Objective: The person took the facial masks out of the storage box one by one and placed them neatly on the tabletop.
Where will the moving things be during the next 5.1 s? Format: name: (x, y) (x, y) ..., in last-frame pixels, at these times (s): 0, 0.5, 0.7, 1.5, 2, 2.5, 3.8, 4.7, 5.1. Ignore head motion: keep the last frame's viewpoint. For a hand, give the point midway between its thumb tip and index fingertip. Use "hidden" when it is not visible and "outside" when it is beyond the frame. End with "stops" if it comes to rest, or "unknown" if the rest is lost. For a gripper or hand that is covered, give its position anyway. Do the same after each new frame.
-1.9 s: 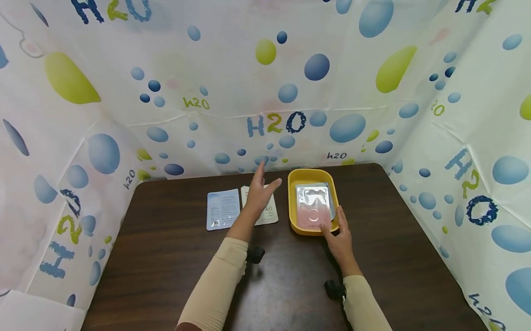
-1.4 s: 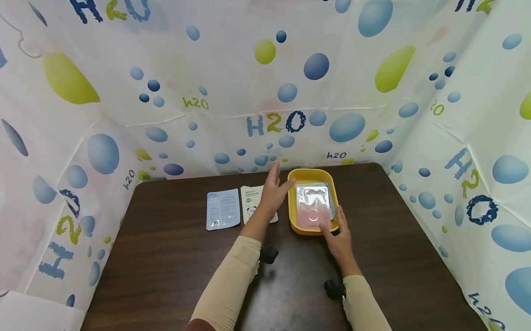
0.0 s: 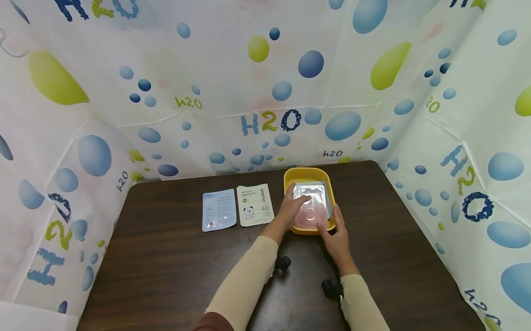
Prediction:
pink and silver facial mask packet: (311, 206) (312, 206) (313, 206) (314, 203) (314, 202) (311, 199) (304, 192) (290, 181) (281, 178)
left hand: (296, 189) (299, 192) (301, 193) (302, 195) (302, 195) (298, 192) (287, 186) (271, 175) (262, 172)

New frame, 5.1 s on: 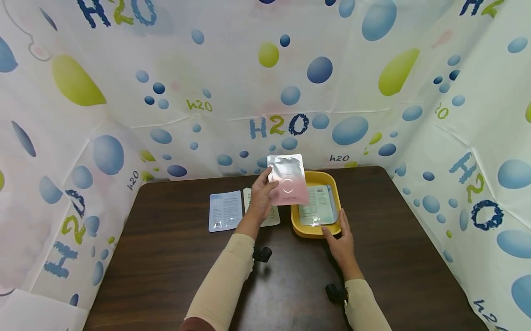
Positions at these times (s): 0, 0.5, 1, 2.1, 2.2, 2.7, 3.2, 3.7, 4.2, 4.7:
pink and silver facial mask packet: (288, 180) (274, 176) (261, 172) (220, 173) (216, 175) (204, 182) (195, 197) (190, 210) stops
left hand: (269, 174) (255, 170) (241, 167) (199, 168) (196, 169) (183, 176) (174, 190) (171, 201) (178, 209) (182, 215)

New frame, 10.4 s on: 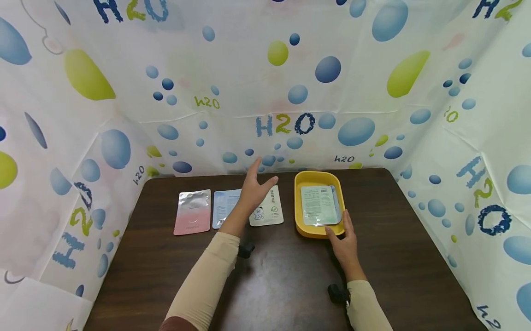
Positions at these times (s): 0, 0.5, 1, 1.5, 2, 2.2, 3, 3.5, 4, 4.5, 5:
pale green facial mask packet: (319, 205) (319, 205) (319, 205) (319, 205) (322, 205) (322, 205) (325, 209) (323, 209) (322, 210) (317, 204) (306, 198)
left hand: (262, 167) (290, 173) (302, 177) (306, 187) (309, 189) (310, 190) (315, 193) (318, 196) (316, 194) (307, 188) (294, 182)

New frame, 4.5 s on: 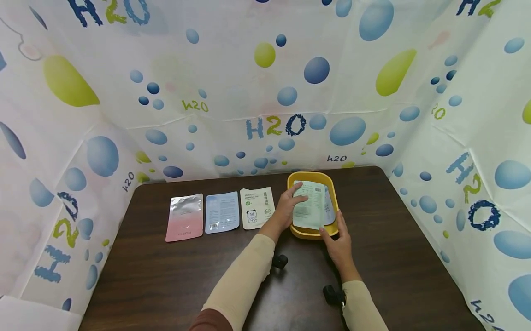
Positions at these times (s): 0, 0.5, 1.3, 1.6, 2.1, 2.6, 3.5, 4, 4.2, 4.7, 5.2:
pale green facial mask packet: (309, 205) (299, 200) (286, 195) (276, 192) (260, 191) (240, 194) (197, 222) (191, 240) (189, 245) (189, 248) (186, 251)
left hand: (300, 189) (286, 184) (271, 180) (262, 177) (243, 175) (220, 178) (184, 205) (181, 222) (177, 227) (180, 235) (189, 244)

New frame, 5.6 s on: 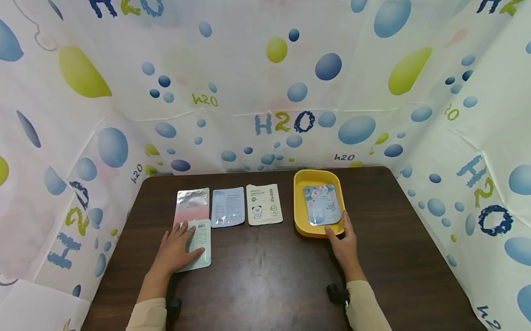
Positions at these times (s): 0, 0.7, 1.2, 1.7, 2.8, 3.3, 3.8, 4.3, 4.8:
left hand: (193, 238) (196, 224) (210, 208) (231, 192) (284, 181) (305, 191) (306, 193) (309, 193) (314, 196)

